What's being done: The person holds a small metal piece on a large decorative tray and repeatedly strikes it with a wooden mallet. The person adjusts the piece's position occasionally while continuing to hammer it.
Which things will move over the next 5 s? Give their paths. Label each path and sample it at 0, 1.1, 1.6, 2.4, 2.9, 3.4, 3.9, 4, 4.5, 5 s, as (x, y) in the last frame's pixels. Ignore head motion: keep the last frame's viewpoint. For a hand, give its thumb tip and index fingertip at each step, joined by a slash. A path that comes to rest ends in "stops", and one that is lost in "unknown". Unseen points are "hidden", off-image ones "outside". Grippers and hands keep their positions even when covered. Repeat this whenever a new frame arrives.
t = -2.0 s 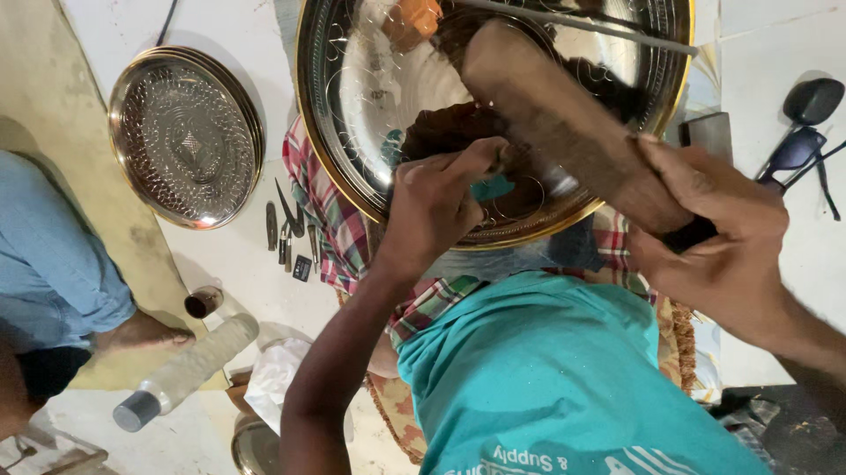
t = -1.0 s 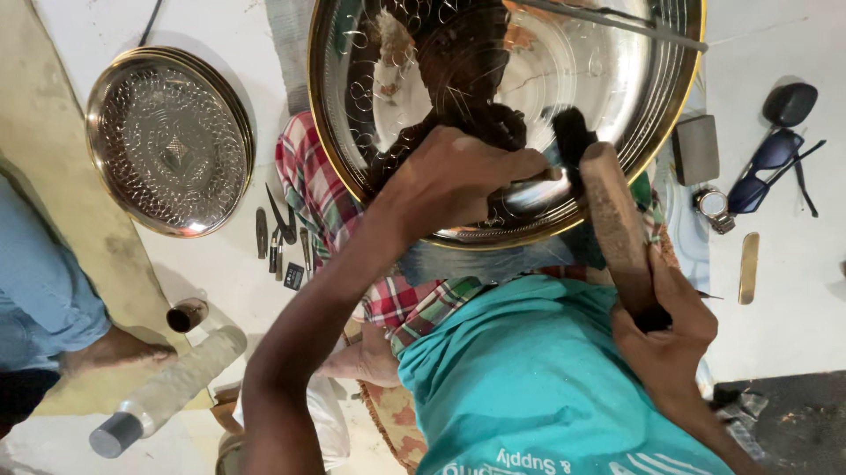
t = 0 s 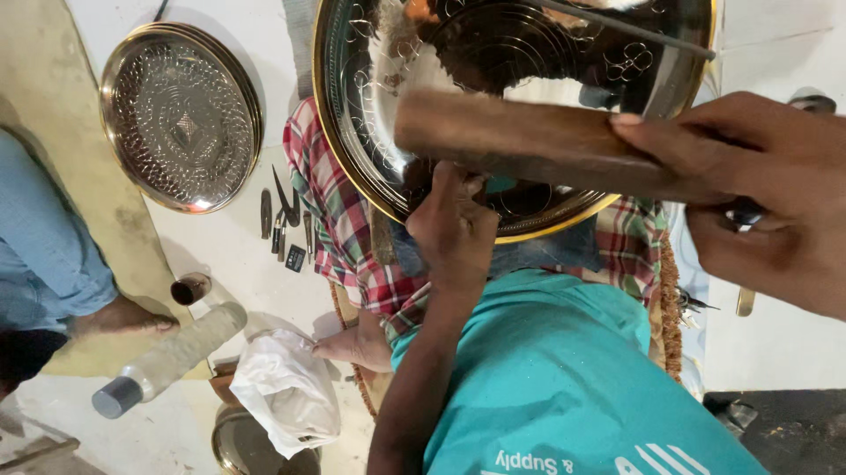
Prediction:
wooden mallet: (562, 148) (601, 111) (630, 203) (660, 264) (797, 100) (780, 114) (703, 181) (688, 181) (549, 167) (539, 154)
small metal punch: (472, 185) (489, 162) (518, 164) (498, 136) (423, 150) (403, 87) (467, 182) (471, 183) (475, 203) (476, 200)
left hand: (469, 202)/(461, 156) (468, 192)/(479, 148) (484, 193)/(520, 155) (476, 127)/(514, 118) (418, 139)/(420, 126) (392, 84)/(400, 60) (477, 186)/(477, 167) (464, 194)/(470, 168) (474, 220)/(464, 177) (470, 214)/(461, 166)
right hand: (701, 203)/(625, 122) (690, 213)/(682, 94) (673, 278)/(687, 205) (631, 311)/(669, 274) (696, 98)/(759, 90) (646, 151)/(671, 154) (630, 232)/(652, 220) (636, 242)/(661, 222) (642, 227)/(607, 139) (649, 192)/(573, 126)

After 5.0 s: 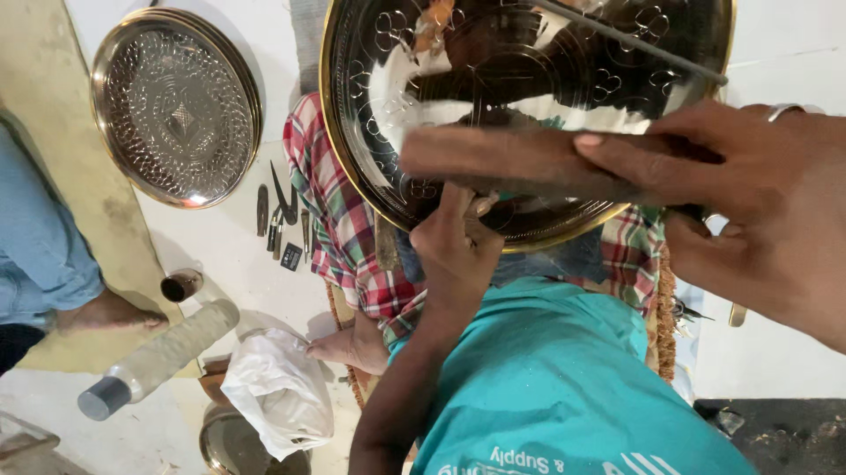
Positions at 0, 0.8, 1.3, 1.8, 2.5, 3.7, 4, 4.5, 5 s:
wooden mallet: (549, 164) (678, 268) (640, 293) (622, 158) (729, 258) (598, 232) (635, 220) (571, 182) (544, 166)
small metal punch: (481, 206) (542, 212) (549, 222) (507, 182) (523, 160) (551, 200) (544, 198) (504, 184) (485, 192)
left hand: (473, 219)/(467, 171) (515, 206)/(546, 199) (507, 201)/(552, 210) (481, 207)/(506, 164) (494, 195)/(538, 149) (513, 186)/(554, 198) (477, 201)/(539, 179) (472, 203)/(509, 170) (473, 215)/(492, 159)
right hand: (657, 205)/(586, 137) (636, 319)/(668, 281) (618, 330)/(655, 299) (679, 247)/(673, 159) (614, 272)/(652, 259) (590, 303)/(630, 258) (617, 291)/(674, 243) (629, 270)/(634, 195) (633, 246)/(617, 162)

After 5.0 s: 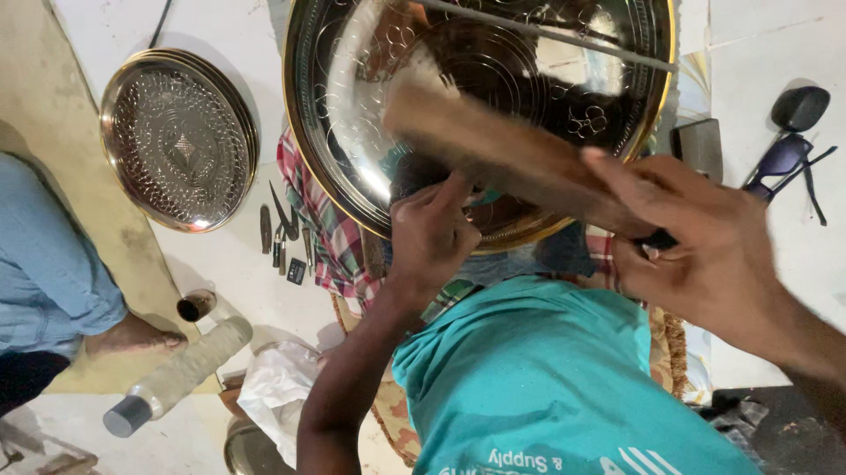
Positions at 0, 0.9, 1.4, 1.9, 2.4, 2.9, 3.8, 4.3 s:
wooden mallet: (526, 165) (504, 155) (482, 166) (449, 154) (465, 171) (554, 167) (584, 237) (615, 226)
small metal punch: (472, 195) (452, 200) (458, 215) (460, 214) (466, 214) (497, 194) (523, 207) (528, 199)
left hand: (464, 219)/(475, 162) (442, 188)/(440, 181) (441, 217)/(433, 184) (456, 229)/(438, 188) (449, 223)/(454, 185) (463, 223)/(491, 183) (513, 227)/(526, 218) (475, 193)/(544, 181)
right hand: (623, 237)/(596, 155) (605, 229)/(574, 130) (603, 223)/(549, 155) (607, 201)/(498, 132) (612, 213)/(518, 148) (633, 252)/(622, 171) (596, 306)/(624, 253) (601, 297)/(643, 244)

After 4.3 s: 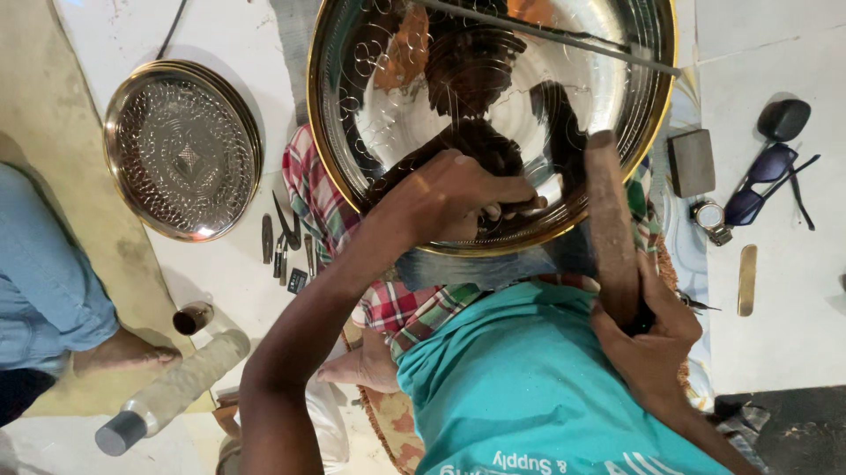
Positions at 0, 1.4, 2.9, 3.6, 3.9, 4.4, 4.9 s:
wooden mallet: (615, 232) (500, 139) (487, 146) (433, 155) (483, 170) (536, 175) (644, 208)
small metal punch: (531, 206) (464, 215) (471, 214) (472, 213) (478, 210) (492, 208) (536, 208)
left hand: (478, 201)/(547, 188) (457, 226)/(444, 183) (475, 224)/(470, 193) (474, 221)/(472, 195) (479, 218)/(478, 183) (480, 216)/(502, 183) (520, 223)/(539, 201)
right hand: (603, 302)/(642, 249) (613, 204)/(553, 115) (604, 203)/(543, 124) (583, 194)/(485, 117) (622, 200)/(529, 140) (641, 226)/(588, 162) (620, 272)/(663, 219)

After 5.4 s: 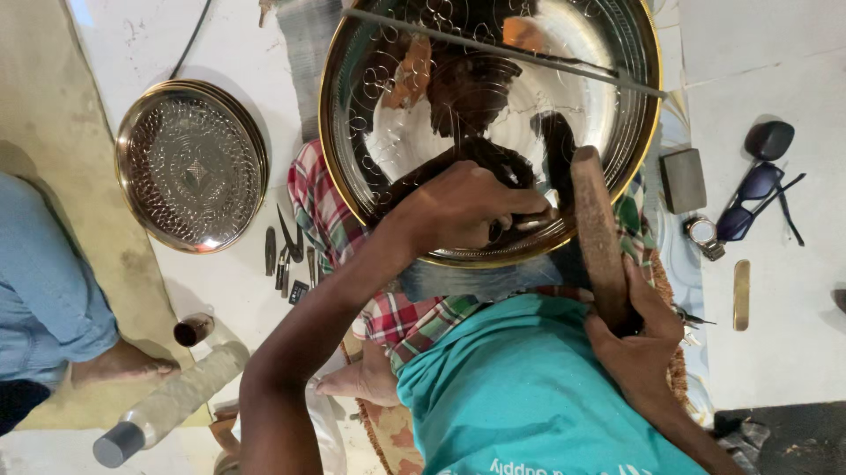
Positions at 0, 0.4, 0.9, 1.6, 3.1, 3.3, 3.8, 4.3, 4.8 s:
wooden mallet: (601, 240) (624, 251) (651, 218) (605, 239) (564, 200) (552, 199) (467, 164) (461, 178) (442, 203)
small metal punch: (541, 215) (543, 226) (540, 212) (500, 193) (497, 204) (473, 217) (461, 226) (462, 227) (467, 232)
left hand: (499, 214)/(545, 204) (512, 222)/(548, 217) (495, 224)/(546, 204) (463, 228)/(498, 185) (471, 244)/(497, 193) (464, 237)/(478, 190) (464, 242)/(450, 205) (461, 236)/(451, 209) (471, 236)/(452, 205)
right hand: (594, 309)/(629, 258) (602, 307)/(650, 267) (626, 283)/(665, 230) (602, 312)/(630, 256) (619, 280)/(615, 205) (622, 250)/(612, 169) (583, 211)/(510, 122) (589, 206)/(489, 142) (571, 220)/(466, 172)

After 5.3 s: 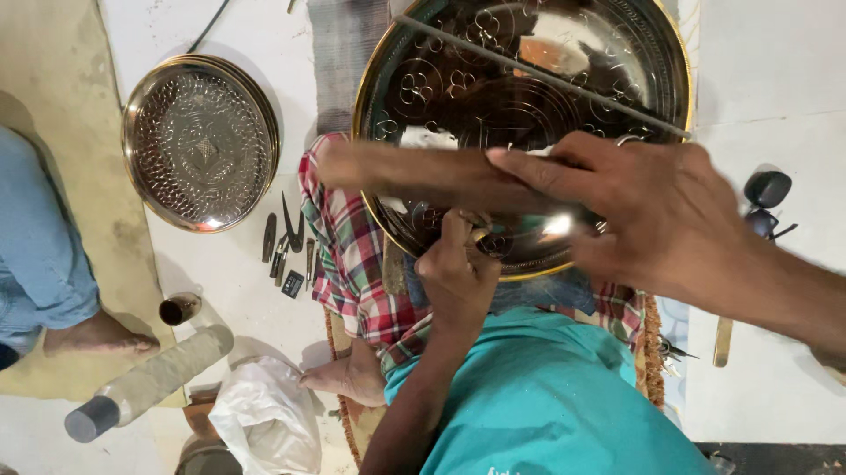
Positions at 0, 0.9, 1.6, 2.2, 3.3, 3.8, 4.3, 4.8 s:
wooden mallet: (456, 178) (593, 247) (597, 252) (615, 257) (497, 182) (519, 169) (535, 164) (597, 211)
small metal punch: (476, 232) (532, 204) (540, 221) (536, 222) (471, 214) (482, 200) (491, 197) (518, 208)
left hand: (473, 247)/(472, 216) (488, 211)/(542, 193) (490, 214)/(547, 214) (497, 213)/(549, 219) (460, 224)/(469, 182) (460, 225)/(477, 176) (466, 222)/(492, 183) (470, 229)/(517, 199)
right hand: (592, 223)/(515, 154) (578, 311)/(617, 263) (577, 303)/(613, 260) (581, 302)/(622, 261) (592, 225)/(536, 151) (584, 234)/(562, 159) (592, 238)/(592, 152) (599, 280)/(625, 222)

